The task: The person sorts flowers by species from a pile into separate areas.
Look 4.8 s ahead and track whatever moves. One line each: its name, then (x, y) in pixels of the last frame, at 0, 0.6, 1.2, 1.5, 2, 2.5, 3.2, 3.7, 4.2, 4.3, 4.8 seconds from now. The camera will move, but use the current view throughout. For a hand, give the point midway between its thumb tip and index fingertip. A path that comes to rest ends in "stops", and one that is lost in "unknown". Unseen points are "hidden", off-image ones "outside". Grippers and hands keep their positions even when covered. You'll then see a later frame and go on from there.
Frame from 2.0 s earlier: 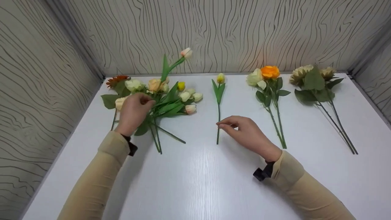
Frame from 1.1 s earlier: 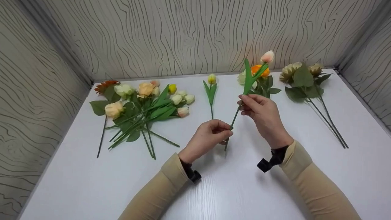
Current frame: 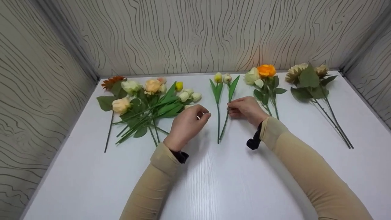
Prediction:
white tulip: hidden hidden hidden (159, 106) (159, 106) (172, 86) (246, 89) (245, 90) (233, 96) (231, 97) (226, 99)
left hand: (214, 120) (217, 124) (173, 110) (142, 117) (136, 120) (158, 113) (237, 131) (242, 139) (222, 130) (214, 126) (210, 130)
right hand: (233, 110) (231, 113) (231, 110) (208, 126) (195, 147) (220, 123) (248, 100) (248, 101) (237, 106) (235, 107) (230, 107)

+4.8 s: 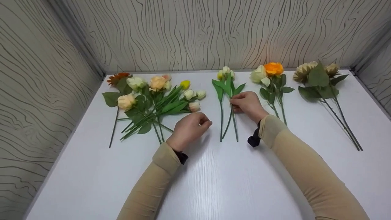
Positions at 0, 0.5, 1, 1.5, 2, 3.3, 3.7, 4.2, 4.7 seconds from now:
white tulip: (164, 106) (164, 106) (164, 106) (165, 107) (198, 97) (248, 93) (241, 96) (243, 97) (238, 98)
left hand: (215, 128) (211, 125) (152, 126) (149, 132) (190, 123) (245, 137) (243, 135) (235, 130) (224, 133)
right hand: (235, 105) (242, 105) (218, 128) (202, 144) (225, 120) (251, 101) (246, 106) (247, 104) (241, 106)

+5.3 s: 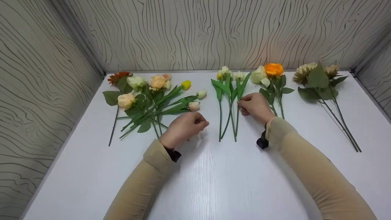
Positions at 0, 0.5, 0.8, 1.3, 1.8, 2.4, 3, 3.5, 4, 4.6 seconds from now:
yellow tulip: (161, 103) (161, 103) (161, 103) (161, 103) (162, 102) (208, 81) (248, 91) (248, 90) (245, 90) (239, 97)
left hand: (212, 129) (192, 125) (169, 117) (147, 118) (148, 119) (200, 113) (241, 131) (243, 139) (244, 139) (220, 131)
right hand: (242, 108) (239, 109) (242, 107) (208, 125) (199, 143) (237, 109) (248, 106) (249, 104) (247, 106) (244, 109)

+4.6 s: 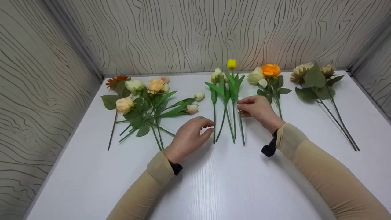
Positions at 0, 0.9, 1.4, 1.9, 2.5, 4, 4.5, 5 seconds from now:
white tulip: (170, 106) (170, 106) (170, 106) (167, 104) (195, 76) (251, 89) (249, 89) (244, 92)
left hand: (219, 133) (164, 129) (150, 128) (143, 125) (181, 118) (247, 131) (246, 132) (242, 128)
right hand: (242, 110) (238, 105) (193, 137) (199, 140) (227, 115) (253, 95) (252, 97) (249, 100)

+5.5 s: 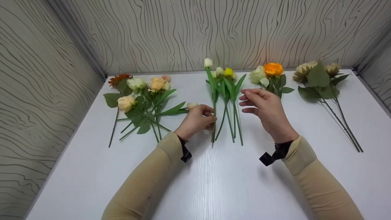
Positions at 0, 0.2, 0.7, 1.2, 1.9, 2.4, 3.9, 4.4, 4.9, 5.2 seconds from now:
white tulip: (214, 98) (217, 99) (215, 100) (206, 103) (211, 102) stops
orange sunflower: (118, 108) (118, 108) (118, 108) (118, 108) (118, 108) (118, 108) (120, 80) (232, 84) (245, 86) (245, 84)
left hand: (220, 121) (224, 121) (222, 120) (221, 120) (223, 123) (213, 115) (132, 112) (233, 121) (246, 128) (247, 132)
right hand: (248, 98) (248, 98) (247, 98) (246, 100) (245, 101) (240, 105) (216, 131) (245, 100) stops

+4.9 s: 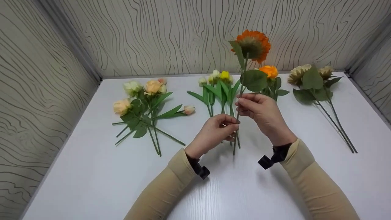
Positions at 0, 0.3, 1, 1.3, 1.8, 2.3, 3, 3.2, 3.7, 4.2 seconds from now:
orange sunflower: (242, 89) (243, 87) (294, 85) (333, 92) (327, 98) (326, 105) stops
left hand: (243, 131) (245, 135) (258, 148) (260, 154) (259, 156) (259, 157) (240, 142) (199, 127) (146, 123) (144, 126)
right hand: (244, 104) (244, 104) (295, 97) (333, 102) (330, 112) (332, 114) (319, 100) (277, 108) (205, 149) (204, 144)

